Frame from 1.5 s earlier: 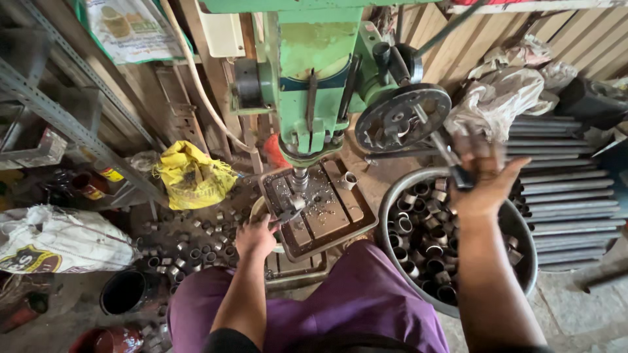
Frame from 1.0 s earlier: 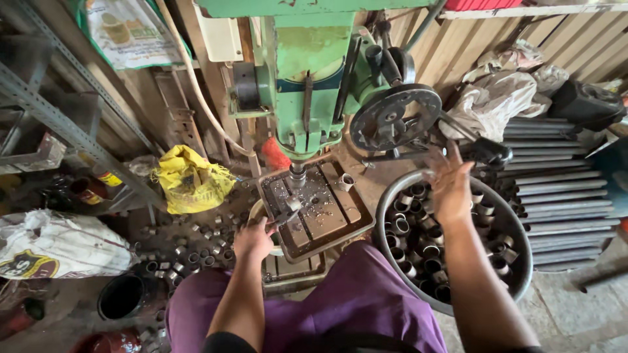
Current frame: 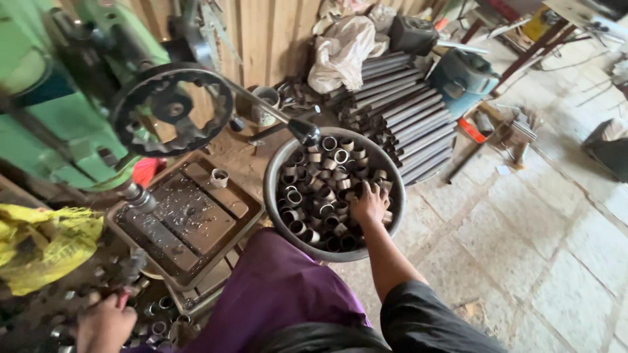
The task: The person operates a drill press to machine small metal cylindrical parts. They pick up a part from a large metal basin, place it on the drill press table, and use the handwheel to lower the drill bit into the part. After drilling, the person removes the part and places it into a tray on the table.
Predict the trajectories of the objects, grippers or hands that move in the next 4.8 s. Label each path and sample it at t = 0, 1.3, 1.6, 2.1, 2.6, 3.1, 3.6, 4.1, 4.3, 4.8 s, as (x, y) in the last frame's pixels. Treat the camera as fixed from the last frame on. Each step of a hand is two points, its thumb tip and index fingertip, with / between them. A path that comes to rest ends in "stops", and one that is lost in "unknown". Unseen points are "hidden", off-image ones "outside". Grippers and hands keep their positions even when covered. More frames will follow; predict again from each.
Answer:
metal gripping pliers: (125, 277) (226, 249) (223, 252) (199, 252) (170, 248) stops
drill press feed lever with black knobs: (270, 108) (270, 108) (270, 108) (270, 108) (276, 103) (274, 119) (275, 125) stops
short metal pipe sleeve: hidden (259, 228) (254, 231) (217, 228) (181, 226) stops
left hand: (127, 307)/(129, 294) (212, 271)/(211, 262) (206, 278)/(211, 271) (191, 263)/(181, 260) (166, 262)/(156, 259) stops
right hand: (353, 198)/(365, 180) (262, 209)/(260, 223) (256, 213)/(257, 223) (270, 186)/(268, 203) (300, 113)/(292, 92) (286, 134)/(278, 111) (282, 138)/(277, 136) stops

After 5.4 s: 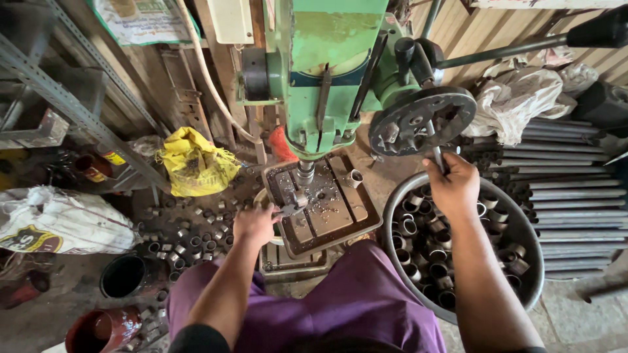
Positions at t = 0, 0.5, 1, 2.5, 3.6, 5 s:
metal gripping pliers: (286, 211) (286, 211) (286, 213) (286, 213) (285, 214) (263, 206)
drill press feed lever with black knobs: (438, 155) (436, 156) (431, 156) (443, 30) (443, 147) (500, 137)
short metal pipe sleeve: (300, 199) (299, 199) (300, 200) (299, 202) (299, 202) (282, 194)
left hand: (277, 218)/(270, 209) (277, 222)/(270, 215) (278, 222)/(271, 216) (277, 221)/(269, 217) (275, 222)/(268, 214) (253, 225)/(250, 200)
right hand: (428, 162)/(429, 158) (425, 161)/(427, 158) (420, 160)/(423, 154) (442, 64)/(443, 30) (435, 155)/(438, 142) (509, 198)/(555, 175)

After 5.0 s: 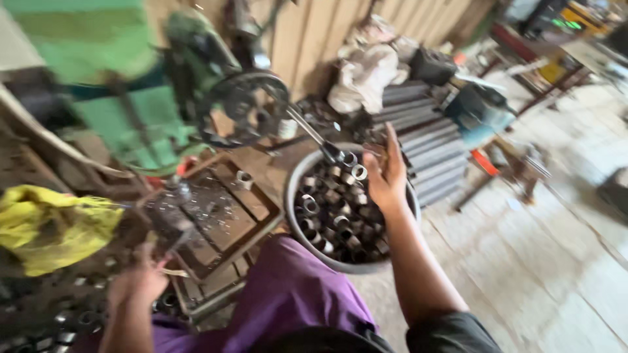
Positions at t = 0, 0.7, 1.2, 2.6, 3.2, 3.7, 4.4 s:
metal gripping pliers: (165, 245) (119, 284) (205, 263) (256, 243) (241, 250) (218, 255) (192, 244)
drill press feed lever with black knobs: (309, 130) (309, 130) (309, 130) (309, 130) (309, 130) (309, 130) (307, 115)
short metal pipe sleeve: hidden (343, 221) (346, 209) (294, 220) (268, 229) (235, 234) (203, 224)
left hand: (159, 270)/(147, 245) (136, 291)/(137, 281) (194, 276)/(197, 273) (230, 272)/(233, 263) (227, 269)/(225, 266) (206, 268)/(195, 258) (186, 256)/(178, 252)
right hand: (365, 156)/(387, 128) (338, 225)/(348, 213) (347, 208)/(354, 202) (303, 211)/(294, 210) (275, 218)/(271, 227) (285, 205)/(282, 213) (385, 92)/(358, 101)

